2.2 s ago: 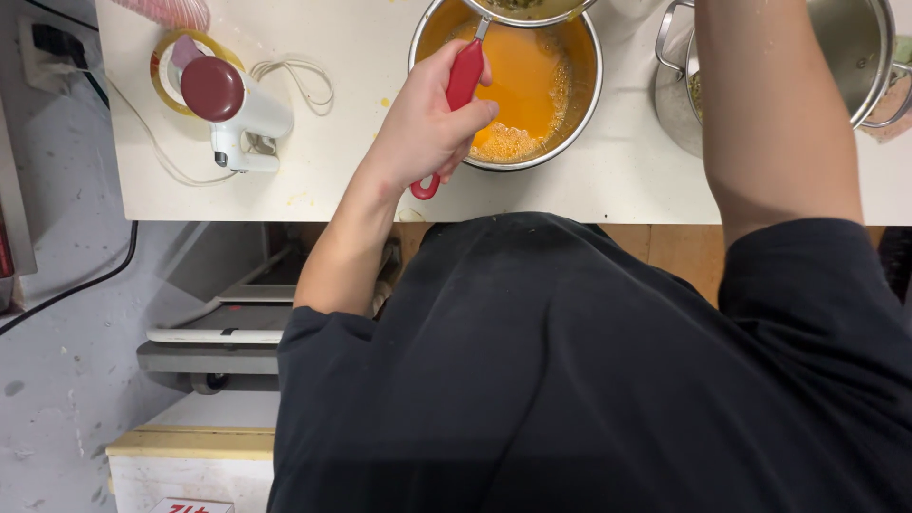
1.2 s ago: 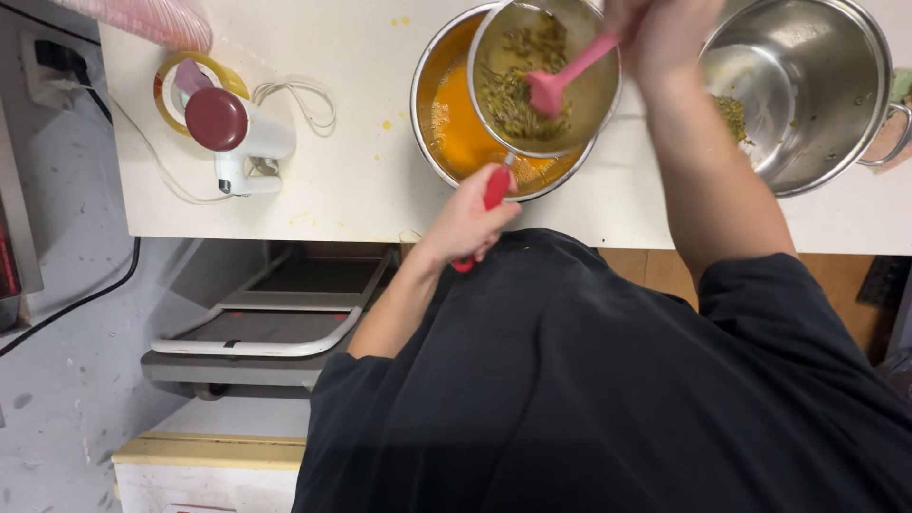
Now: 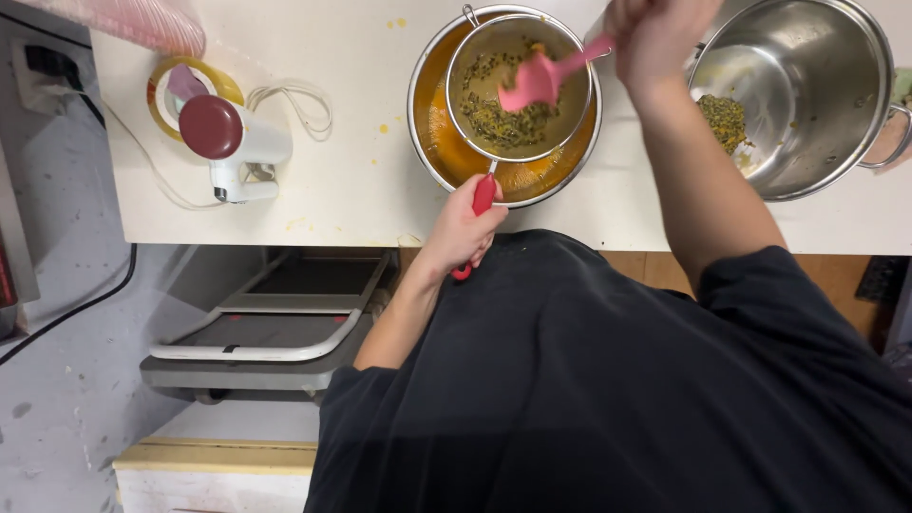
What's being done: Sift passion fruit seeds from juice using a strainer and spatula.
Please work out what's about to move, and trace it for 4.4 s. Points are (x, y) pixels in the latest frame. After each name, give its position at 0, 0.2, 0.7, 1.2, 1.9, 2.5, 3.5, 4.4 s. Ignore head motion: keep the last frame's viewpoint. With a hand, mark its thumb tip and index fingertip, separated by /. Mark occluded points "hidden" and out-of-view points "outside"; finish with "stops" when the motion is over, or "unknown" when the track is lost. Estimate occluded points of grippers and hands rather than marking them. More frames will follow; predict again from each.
metal mesh strainer with red handle: (513, 105) (520, 107) (529, 115) (499, 113) (508, 109) (518, 118) (518, 106) (516, 107)
pink silicone spatula: (573, 64) (564, 52) (564, 87) (580, 94) (558, 95) (579, 100) (575, 64) (577, 80)
right hand: outside/(653, 22) outside/(646, 19) (622, 3)/(620, 56) outside/(649, 55) (683, 24)/(654, 69) (675, 7)/(652, 66) (664, 8)/(645, 58) outside/(637, 31)

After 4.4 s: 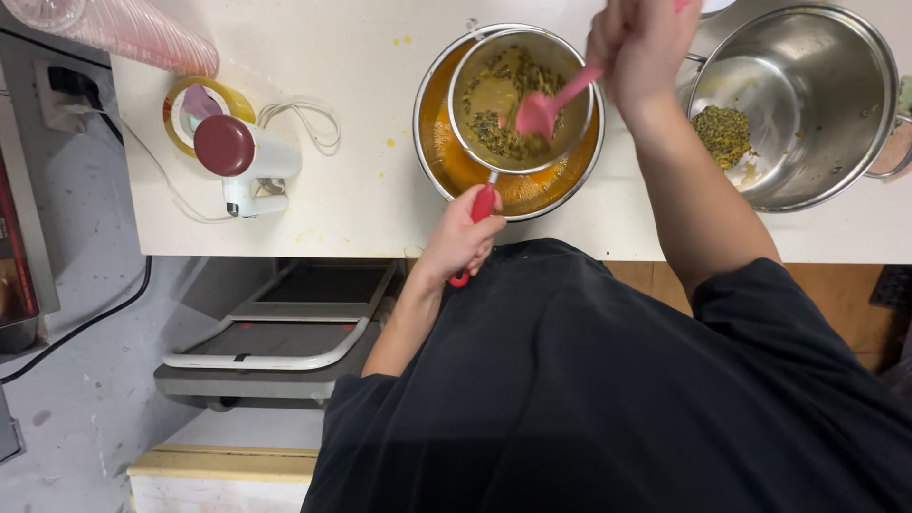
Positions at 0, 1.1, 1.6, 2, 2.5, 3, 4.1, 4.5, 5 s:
pink silicone spatula: (576, 87) (560, 99) (576, 81) (560, 89) (567, 86) (548, 80) (582, 100) (590, 110) (632, 116)
right hand: outside/(635, 38) outside/(617, 40) outside/(613, 42) outside/(636, 37) (663, 4)/(648, 48) outside/(615, 30) (661, 59)/(657, 102) (657, 112)/(655, 145) (783, 73)/(738, 123)

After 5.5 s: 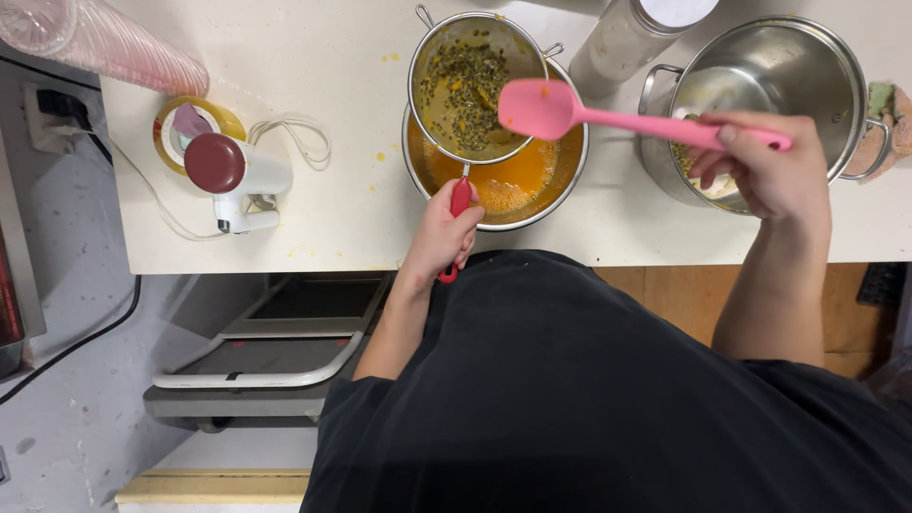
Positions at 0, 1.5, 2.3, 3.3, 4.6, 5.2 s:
metal mesh strainer with red handle: (476, 103) (497, 90) (519, 105) (497, 101) (530, 102) (518, 94)
pink silicone spatula: (634, 123) (598, 104) (621, 96) (594, 123) (614, 120) (608, 118)
left hand: (482, 209)/(477, 201) (439, 139)/(449, 168) (449, 133)/(455, 166) (460, 146)/(462, 167) (476, 156)/(480, 182) (463, 145)/(467, 172)
right hand: (733, 124)/(710, 124) (622, 149)/(615, 136) (634, 117)/(625, 99) (622, 162)/(613, 159) (616, 137)/(609, 117) (620, 149)/(615, 129)

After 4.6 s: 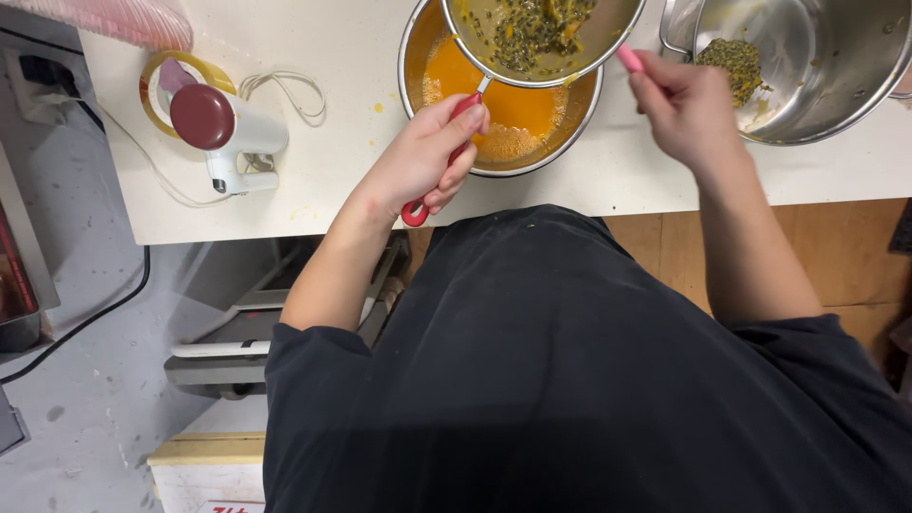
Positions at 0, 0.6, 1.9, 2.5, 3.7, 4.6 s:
metal mesh strainer with red handle: (533, 40) (519, 32) (503, 41) (498, 40) (495, 62) (495, 69)
pink silicone spatula: (628, 60) (622, 59) (573, 115) (600, 6) (574, 37) (578, 27)
left hand: (476, 106)/(482, 135) (462, 95)/(468, 125) (468, 117)/(473, 135) (482, 129)/(489, 142) (482, 151)/(489, 159) (480, 151)/(483, 165)
right hand: (631, 79)/(624, 57) (636, 92)/(630, 71) (616, 154)/(609, 136) (646, 40)/(647, 42) (628, 53)/(648, 54) (629, 47)/(647, 44)

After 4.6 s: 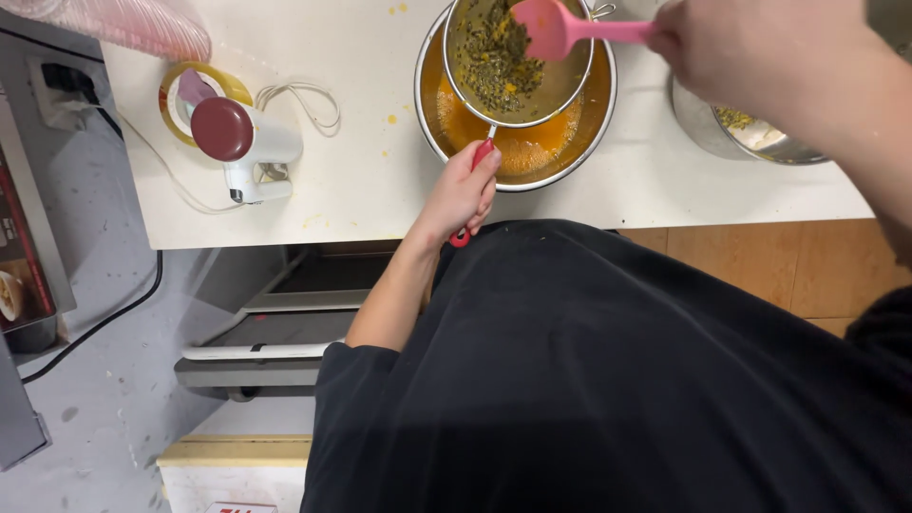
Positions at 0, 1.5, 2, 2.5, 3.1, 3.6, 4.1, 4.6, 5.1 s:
metal mesh strainer with red handle: (513, 71) (509, 63) (495, 59) (502, 56) (463, 44) (453, 42) (498, 44) (522, 53) (496, 54)
pink silicone spatula: (598, 30) (596, 38) (644, 84) (630, 43) (671, 27) (662, 68) (647, 100) (657, 40) (615, 72)
left hand: (496, 152)/(499, 167) (496, 147)/(499, 163) (481, 139)/(489, 158) (489, 141)/(498, 159) (462, 127)/(471, 143) (444, 121)/(457, 138) (467, 129)/(475, 148) (488, 138)/(495, 158) (484, 132)/(488, 150)
right hand: (650, 49)/(668, 47) (675, 77)/(655, 49) (750, 124)/(700, 94) (711, 78)/(692, 69) (745, 93)/(736, 59) (737, 121)/(723, 100) (691, 157)/(682, 148) (705, 104)/(691, 103) (674, 131)/(665, 141)

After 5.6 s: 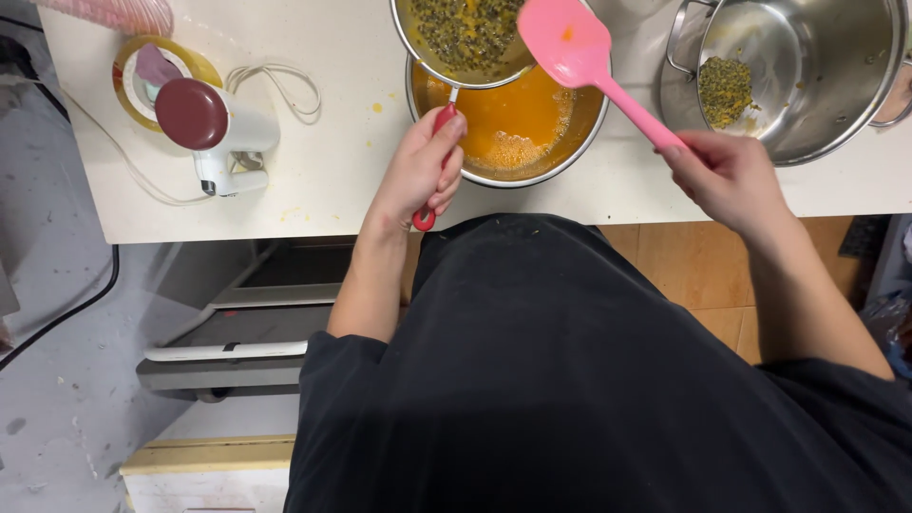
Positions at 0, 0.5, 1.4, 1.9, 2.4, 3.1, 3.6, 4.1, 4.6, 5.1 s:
metal mesh strainer with red handle: (467, 37) (499, 39) (452, 55) (466, 39) (515, 51) (494, 57) (508, 49) (490, 31) (573, 77) (860, 14)
pink silicone spatula: (613, 91) (629, 94) (608, 70) (605, 86) (631, 110) (577, 113) (543, 104) (583, 111) (776, 178) outside
left hand: (457, 117)/(463, 138) (455, 116)/(461, 138) (471, 58)/(469, 87) (460, 70)/(458, 96) (483, 99)/(488, 108) (476, 105)/(482, 114) (489, 100)/(493, 120) (475, 97)/(482, 117) (525, 197)/(520, 199) (785, 110)/(753, 122)
right hand: (664, 151)/(659, 154) (661, 154)/(653, 145) (653, 117)/(648, 85) (662, 139)/(659, 112) (679, 162)/(680, 133) (622, 168)/(618, 141) (599, 164)/(593, 136) (621, 173)/(621, 147) (803, 241)/(787, 264) outside

